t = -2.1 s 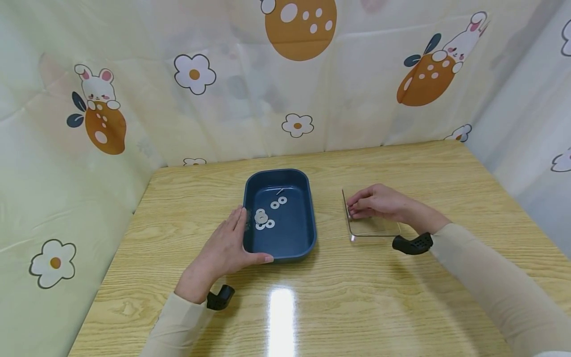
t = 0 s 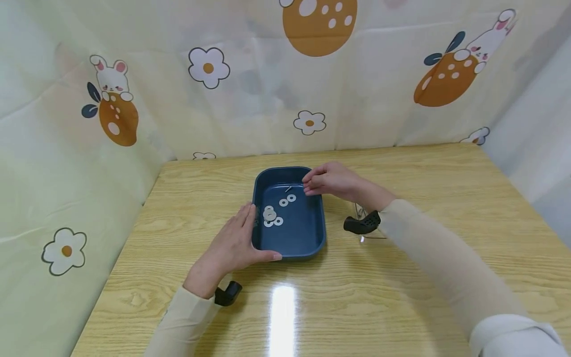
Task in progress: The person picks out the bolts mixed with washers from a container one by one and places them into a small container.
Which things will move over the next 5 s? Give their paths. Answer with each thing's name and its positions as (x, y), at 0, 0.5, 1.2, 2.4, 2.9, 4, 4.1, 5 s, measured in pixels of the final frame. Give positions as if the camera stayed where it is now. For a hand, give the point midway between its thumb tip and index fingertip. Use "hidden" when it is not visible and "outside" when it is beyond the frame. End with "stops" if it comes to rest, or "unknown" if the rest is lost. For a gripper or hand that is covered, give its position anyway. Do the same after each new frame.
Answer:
small silver bolt: (288, 188) (288, 188) (287, 189) (268, 188) (264, 192) (261, 207) (261, 207) (272, 198)
right hand: (315, 182) (303, 181) (299, 189) (280, 187) (275, 190) (271, 199) (271, 199) (282, 192)

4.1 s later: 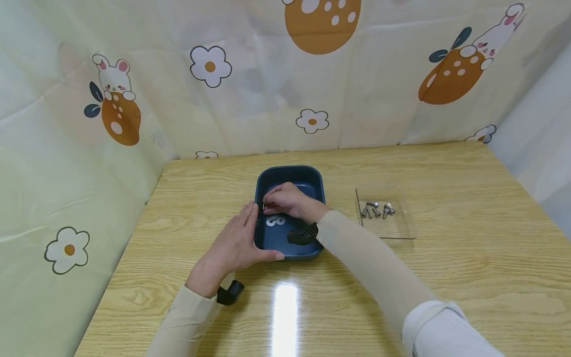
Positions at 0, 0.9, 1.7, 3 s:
small silver bolt: (263, 206) (275, 197) (304, 191) (366, 200)
right hand: (274, 198) (284, 191) (313, 185) (374, 193)

